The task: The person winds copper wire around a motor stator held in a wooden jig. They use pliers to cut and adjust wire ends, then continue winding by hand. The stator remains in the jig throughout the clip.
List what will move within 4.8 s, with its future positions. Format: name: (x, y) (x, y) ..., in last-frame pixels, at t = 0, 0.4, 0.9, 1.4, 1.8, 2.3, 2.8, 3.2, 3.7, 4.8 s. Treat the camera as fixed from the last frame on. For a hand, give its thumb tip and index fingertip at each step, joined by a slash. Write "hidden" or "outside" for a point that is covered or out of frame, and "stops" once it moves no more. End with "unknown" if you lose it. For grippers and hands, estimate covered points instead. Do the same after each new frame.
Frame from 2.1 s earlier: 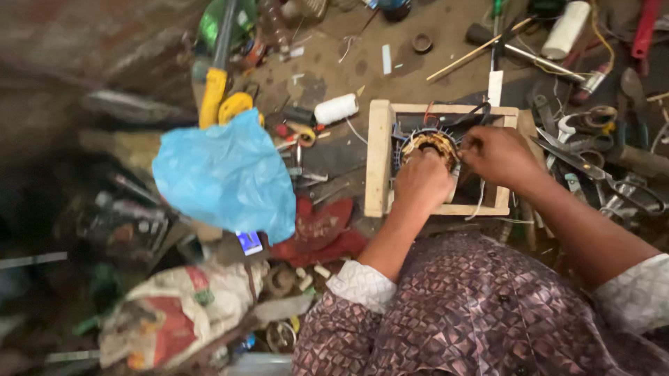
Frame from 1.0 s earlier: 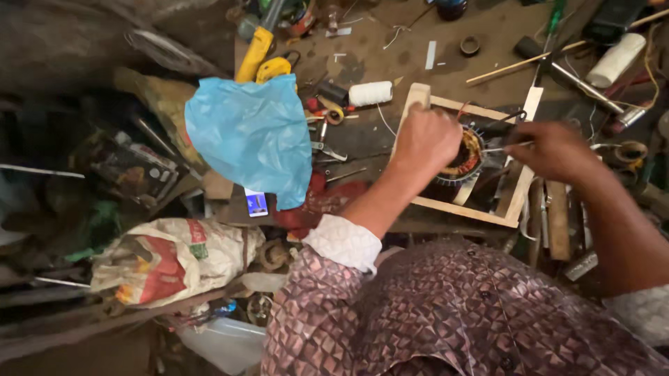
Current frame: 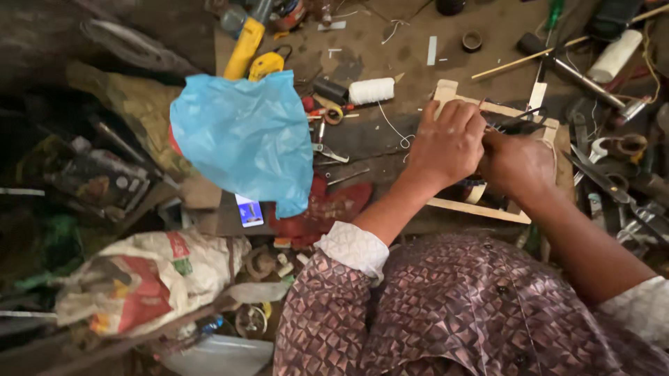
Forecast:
white binding string: (550, 148) (540, 139) (547, 139) (518, 143) (513, 150) (500, 153) (515, 143) (518, 148) (508, 147) (504, 149)
left hand: (478, 139)/(478, 121) (478, 146)/(478, 138) (477, 150)/(480, 139) (485, 149)/(484, 143) (508, 154)/(500, 149) (479, 157)/(476, 151) (488, 155)/(484, 151) (486, 154)/(486, 147) (483, 150)/(482, 143) (471, 167)/(466, 169)
right hand: (481, 152)/(483, 143) (472, 173)/(479, 164) (469, 171)/(474, 167) (523, 149)/(524, 136) (517, 156)/(519, 153) (501, 154)/(508, 152) (521, 134)/(532, 144) (538, 143)/(557, 144) (525, 145)/(537, 147) (516, 160)/(515, 140)

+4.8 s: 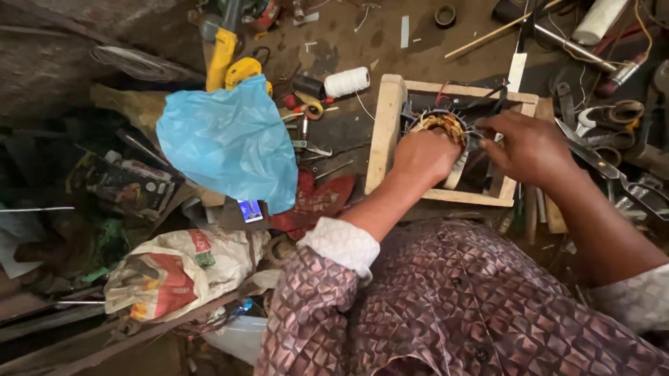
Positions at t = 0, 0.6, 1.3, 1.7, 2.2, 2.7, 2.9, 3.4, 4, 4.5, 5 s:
white binding string: (473, 133) (489, 141) (485, 139) (484, 145) (475, 135) (475, 135) (474, 136) (476, 132) (484, 125) (469, 134) (473, 133)
right hand: (482, 145)/(480, 123) (444, 192)/(453, 157) (430, 197)/(454, 193) (438, 197)/(464, 192) (481, 138)/(483, 124) (484, 135)/(492, 129) (483, 141)/(490, 130) (480, 131)/(499, 130) (511, 126)/(527, 111) (472, 134)/(472, 125) (482, 132)/(486, 124)

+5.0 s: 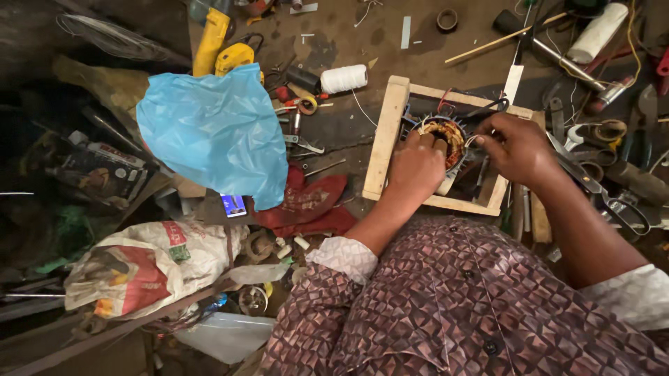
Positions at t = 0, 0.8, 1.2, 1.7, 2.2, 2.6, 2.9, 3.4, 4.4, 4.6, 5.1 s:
white binding string: (470, 141) (524, 191) (517, 201) (515, 211) (504, 207) (509, 190) (525, 189) (511, 205) (512, 224) (511, 225) (514, 205)
left hand: (439, 154)/(436, 150) (535, 204)/(526, 175) (502, 196)/(503, 201) (490, 205)/(499, 212) (505, 219)/(507, 211) (505, 208)/(508, 208) (509, 204)/(512, 207) (513, 225)/(513, 216) (516, 238)/(521, 231) (515, 238)/(517, 231) (503, 225)/(509, 222)
right hand: (479, 140)/(484, 133) (537, 189)/(546, 179) (526, 209)/(540, 200) (527, 217)/(540, 212) (530, 214)/(548, 209) (517, 214)/(531, 212) (522, 217)/(533, 210) (516, 227)/(534, 224) (515, 241)/(535, 235) (516, 243)/(532, 236) (520, 236)/(545, 227)

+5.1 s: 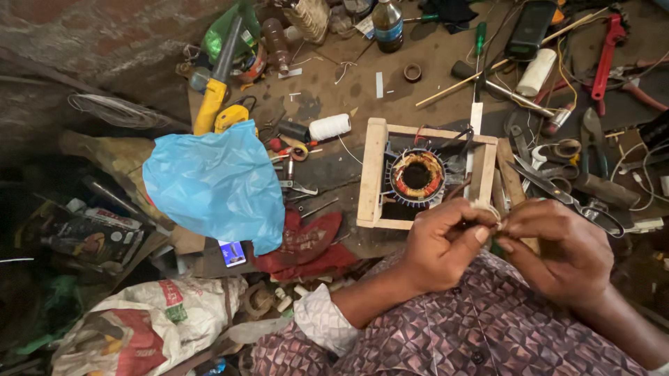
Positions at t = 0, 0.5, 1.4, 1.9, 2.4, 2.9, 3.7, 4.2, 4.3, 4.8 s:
white binding string: (489, 211) (493, 213) (500, 237) (486, 227) (437, 250) (447, 235) (430, 250) (455, 244) (471, 244) (471, 223)
left hand: (483, 230)/(489, 228) (484, 232)/(482, 222) (495, 232)/(501, 223) (435, 240)/(431, 233) (424, 244)/(425, 243) (423, 258)/(417, 251) (404, 252)/(395, 257) (418, 255)/(417, 251) (403, 241)/(402, 237) (399, 188)/(395, 192)
right hand: (500, 238)/(518, 226) (499, 234)/(517, 222) (509, 235)/(522, 228) (527, 248)/(526, 226) (453, 257)/(454, 249) (440, 256)/(453, 260) (457, 255)/(462, 261) (487, 249)/(490, 250) (514, 219)/(522, 221) (481, 180)/(488, 181)

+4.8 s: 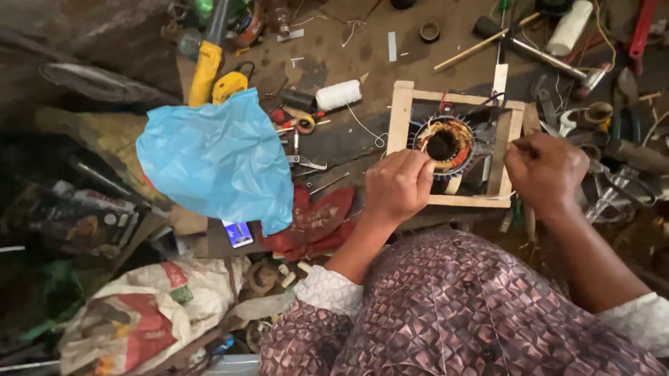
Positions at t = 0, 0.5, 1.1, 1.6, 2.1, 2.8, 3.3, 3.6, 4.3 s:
white binding string: (506, 195) (484, 196) (475, 196) (490, 192) (493, 187) (489, 189) (488, 189) (490, 189) (501, 195)
left hand: (432, 160)/(426, 164) (433, 166)/(428, 168) (416, 160)/(415, 157) (420, 162)/(418, 157) (423, 163)/(420, 157) (423, 165)/(421, 157) (423, 163)/(420, 158) (424, 164)/(421, 158) (452, 157)/(447, 149)
right hand: (512, 149)/(519, 149) (505, 150)/(509, 156) (501, 146)/(503, 154) (497, 143)/(508, 143) (492, 138)/(501, 128) (500, 143)/(508, 135) (492, 143)/(499, 136) (492, 138)/(501, 134) (478, 142)/(482, 133)

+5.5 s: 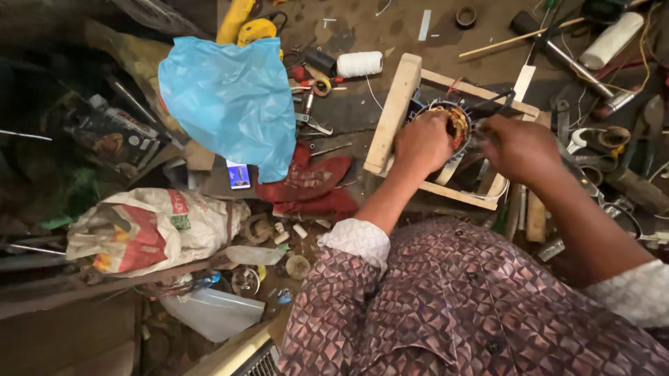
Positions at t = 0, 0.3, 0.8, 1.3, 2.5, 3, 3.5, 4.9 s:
white binding string: (491, 194) (482, 194) (475, 132) (477, 135) (492, 139) (488, 114) (486, 134) (473, 146)
left hand: (445, 130)/(443, 122) (443, 128)/(435, 119) (447, 110)/(445, 110) (441, 144)/(439, 144) (466, 113)/(461, 109) (481, 96)/(494, 71) (470, 112)/(478, 103) (475, 157)/(473, 165)
right hand: (483, 145)/(486, 128) (476, 139)/(476, 131) (480, 135)/(484, 126) (491, 137)/(497, 125) (502, 129)/(503, 108) (532, 83)/(523, 84) (565, 130)/(552, 134) (499, 183)/(498, 172)

